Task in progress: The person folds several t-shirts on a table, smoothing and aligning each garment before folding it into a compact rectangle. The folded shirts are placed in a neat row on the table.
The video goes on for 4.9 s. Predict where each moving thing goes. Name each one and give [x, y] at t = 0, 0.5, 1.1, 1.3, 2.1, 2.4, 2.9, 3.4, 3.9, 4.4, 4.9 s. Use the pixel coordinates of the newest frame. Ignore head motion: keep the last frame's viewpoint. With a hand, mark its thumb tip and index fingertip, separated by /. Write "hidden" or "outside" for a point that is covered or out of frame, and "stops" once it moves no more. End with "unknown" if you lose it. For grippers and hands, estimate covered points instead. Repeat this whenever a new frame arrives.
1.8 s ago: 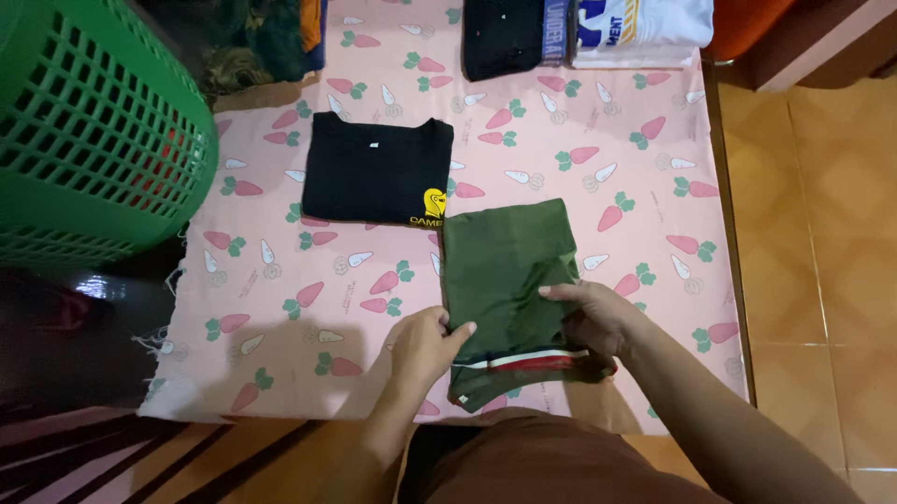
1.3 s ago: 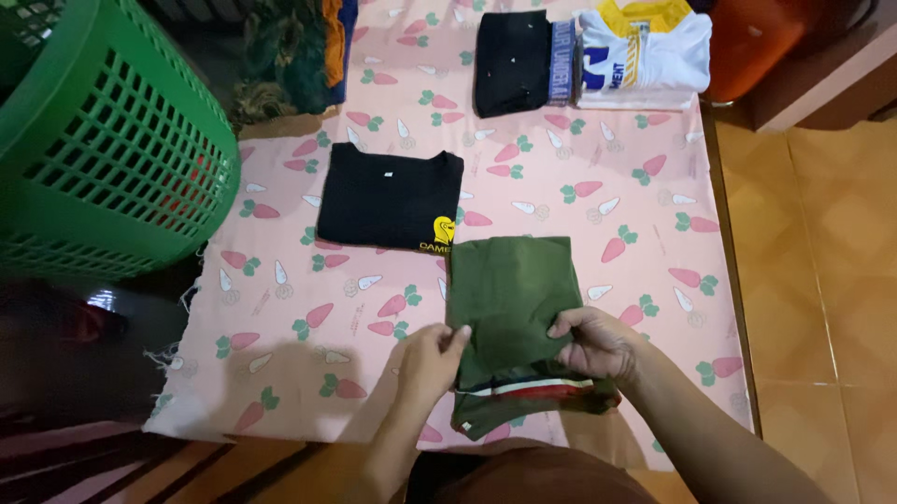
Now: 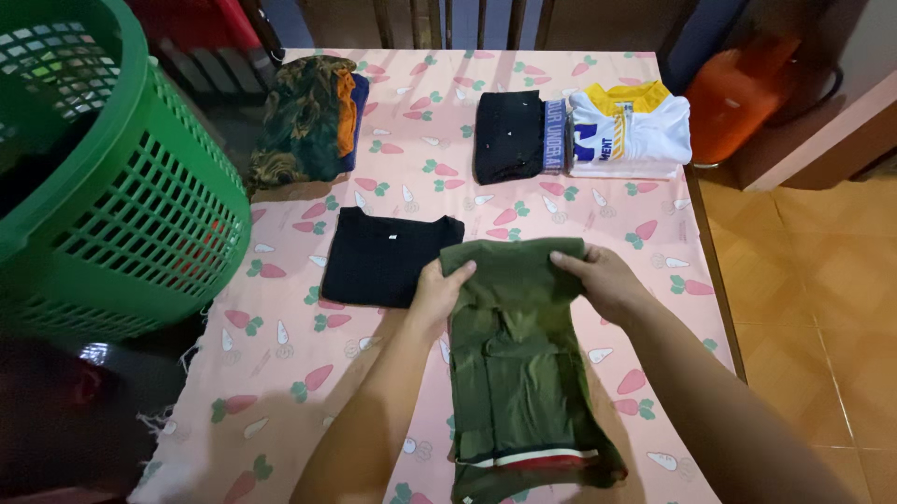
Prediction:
olive green t-shirt: [521, 364] [520, 357] [525, 365] [528, 368] [538, 411] [537, 420] [540, 425] [540, 414] [534, 412] [537, 409] [546, 407]
left hand: [473, 262]/[480, 257] [475, 252]/[478, 254] [465, 274]/[467, 268] [468, 291]/[469, 285] [474, 430]/[485, 429] [483, 474]/[493, 479] [459, 421]/[457, 413] [468, 359]/[452, 366] [522, 499]/[524, 453] [490, 436]/[481, 420] [495, 412]/[496, 401]
right hand: [555, 255]/[545, 255] [549, 255]/[547, 249] [566, 271]/[561, 264] [576, 284]/[574, 280] [598, 411]/[597, 405] [615, 480]/[610, 466] [607, 396]/[612, 391] [574, 344]/[593, 349] [591, 501]/[591, 462] [596, 429]/[608, 422] [615, 401]/[618, 387]

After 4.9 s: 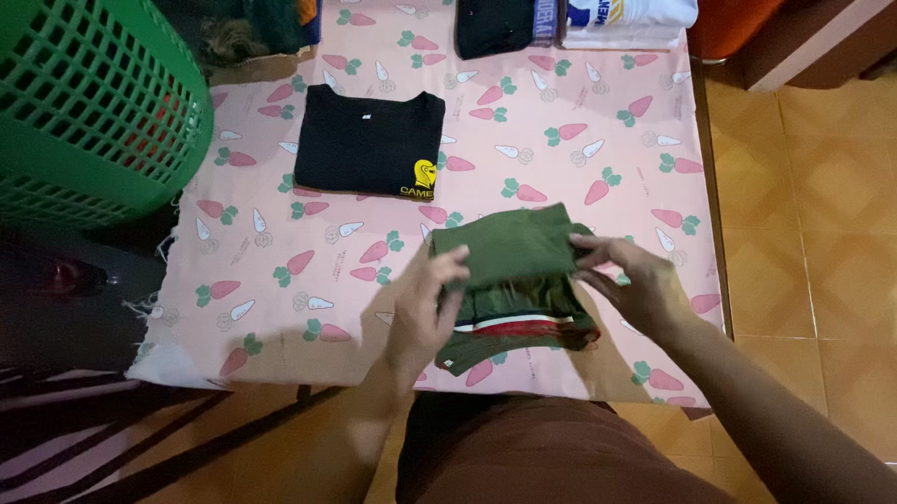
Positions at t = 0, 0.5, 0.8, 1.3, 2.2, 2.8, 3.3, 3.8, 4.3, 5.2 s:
olive green t-shirt: [513, 280] [506, 287] [501, 290] [493, 280] [505, 298] [529, 149] [522, 213] [524, 210] [524, 213] [529, 221]
left hand: [462, 286]/[463, 274] [455, 358]/[461, 343] [444, 358]/[454, 349] [503, 282]/[483, 241] [453, 259]/[435, 245] [473, 203]/[480, 190] [451, 280]/[453, 271] [469, 251]/[461, 252] [474, 252]/[464, 254] [484, 242]/[462, 239]
right hand: [582, 276]/[586, 263] [564, 337]/[570, 328] [564, 333]/[565, 320] [496, 282]/[500, 231] [536, 251]/[548, 239] [592, 188]/[613, 172] [600, 264]/[598, 241] [593, 246]/[601, 252] [591, 250]/[591, 256] [574, 224]/[598, 228]

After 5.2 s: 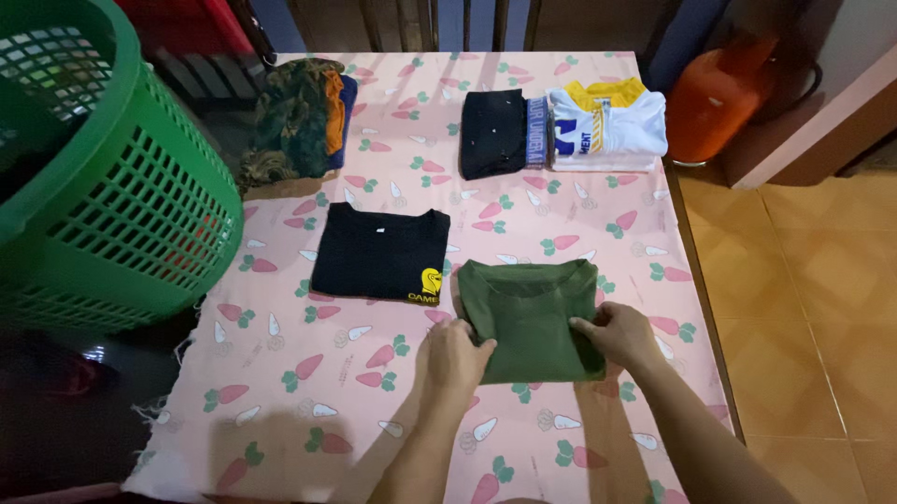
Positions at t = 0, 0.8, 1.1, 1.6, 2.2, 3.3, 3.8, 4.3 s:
olive green t-shirt: [533, 322] [447, 261] [356, 228] [355, 235] [362, 236] [374, 199] [391, 117] [387, 115]
black t-shirt with yellow logo: [381, 255] [381, 255] [381, 255] hidden hidden [334, 239] hidden hidden
left hand: [491, 345]/[470, 343] [388, 285]/[389, 230] [308, 246]/[309, 192] [303, 256]/[307, 210] [311, 235]/[309, 209] [318, 199]/[335, 196] [352, 119]/[348, 111] [358, 124]/[338, 95]
right hand: [576, 324]/[599, 327] [496, 272]/[503, 234] [396, 247]/[409, 200] [388, 262]/[405, 221] [406, 251]/[419, 224] [413, 212]/[421, 199] [421, 126]/[426, 114] [432, 130]/[443, 119]

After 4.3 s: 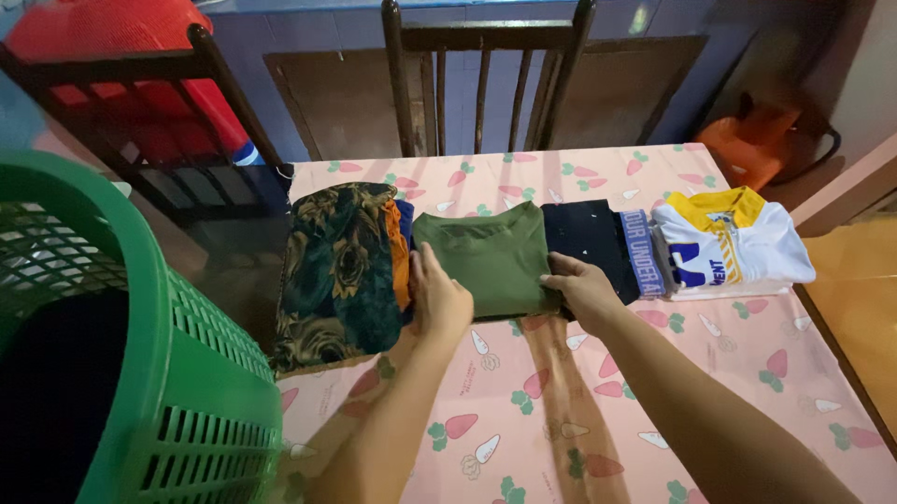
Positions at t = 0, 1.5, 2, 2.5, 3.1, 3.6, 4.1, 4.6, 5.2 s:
black garment with blue label: [63, 385] [63, 385] [63, 385] [63, 385] [63, 385] [114, 423] [63, 447] outside outside
left hand: [451, 281]/[421, 246] outside outside outside outside outside/[72, 438] outside unknown
right hand: [548, 279]/[549, 258] outside outside outside outside outside outside outside outside

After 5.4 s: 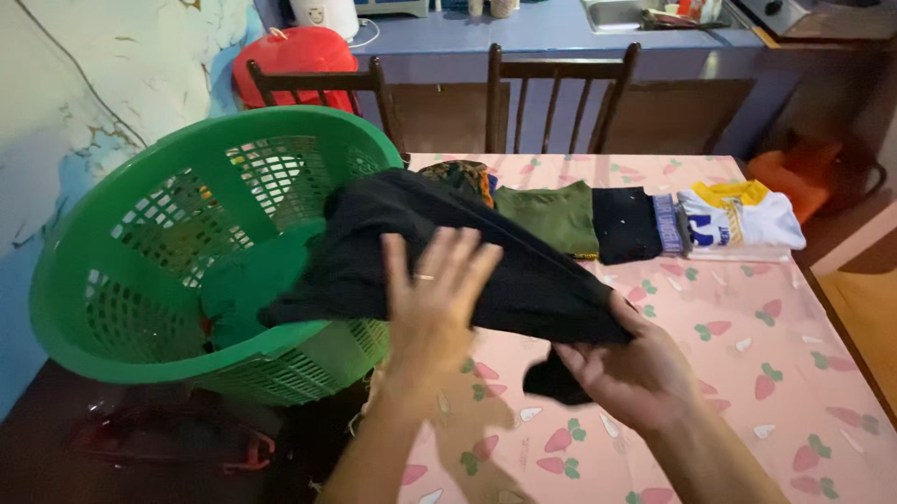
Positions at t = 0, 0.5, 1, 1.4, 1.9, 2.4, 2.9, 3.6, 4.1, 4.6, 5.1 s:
black garment with blue label: [455, 263] [618, 323] [676, 379] [696, 388] [717, 377] [663, 384] [740, 429] [767, 433] [768, 423] [711, 420] [706, 414]
left hand: [464, 302]/[488, 244] [508, 311]/[536, 282] [597, 335]/[596, 328] [653, 365]/[650, 353] [663, 330]/[670, 332] [626, 329]/[621, 324] [663, 325]/[650, 307] [715, 403]/[695, 401] [556, 341]/[567, 344] [585, 356]/[567, 346] [702, 439]/[694, 410]
right hand: [617, 295]/[584, 289] [798, 340]/[761, 324] outside/[819, 332] [876, 361]/[830, 335] [667, 404]/[680, 373] [744, 384]/[724, 385] [834, 382]/[796, 386] [877, 377]/[814, 389] outside/[869, 364] [808, 377]/[815, 351] [697, 396]/[692, 377]

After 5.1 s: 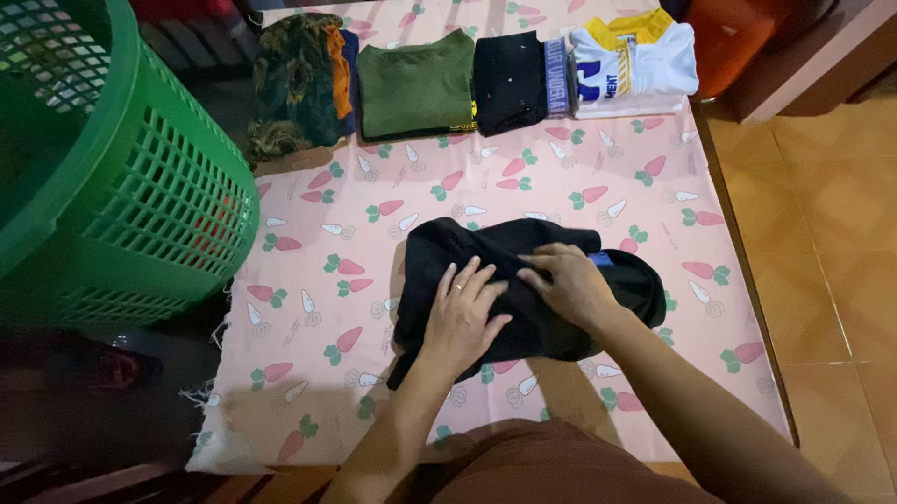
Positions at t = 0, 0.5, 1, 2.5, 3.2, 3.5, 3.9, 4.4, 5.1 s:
black garment with blue label: [519, 291] [527, 270] [541, 263] [503, 292] [536, 264] [530, 266] [562, 267] [531, 268] [517, 254]
left hand: [506, 316]/[502, 289] [525, 301]/[526, 282] [457, 354]/[465, 337] [492, 241]/[496, 208] [494, 239]/[485, 244] [461, 225]/[459, 219] [448, 275]/[434, 256] [465, 192]/[469, 198] [397, 174]/[403, 178]
right hand: [519, 274]/[521, 255] [584, 177]/[551, 187] [673, 137]/[637, 146] [518, 301]/[535, 244] [597, 180]/[569, 193] [650, 165]/[623, 175] [716, 147]/[697, 155] [525, 276]/[553, 279] [599, 326]/[604, 300]

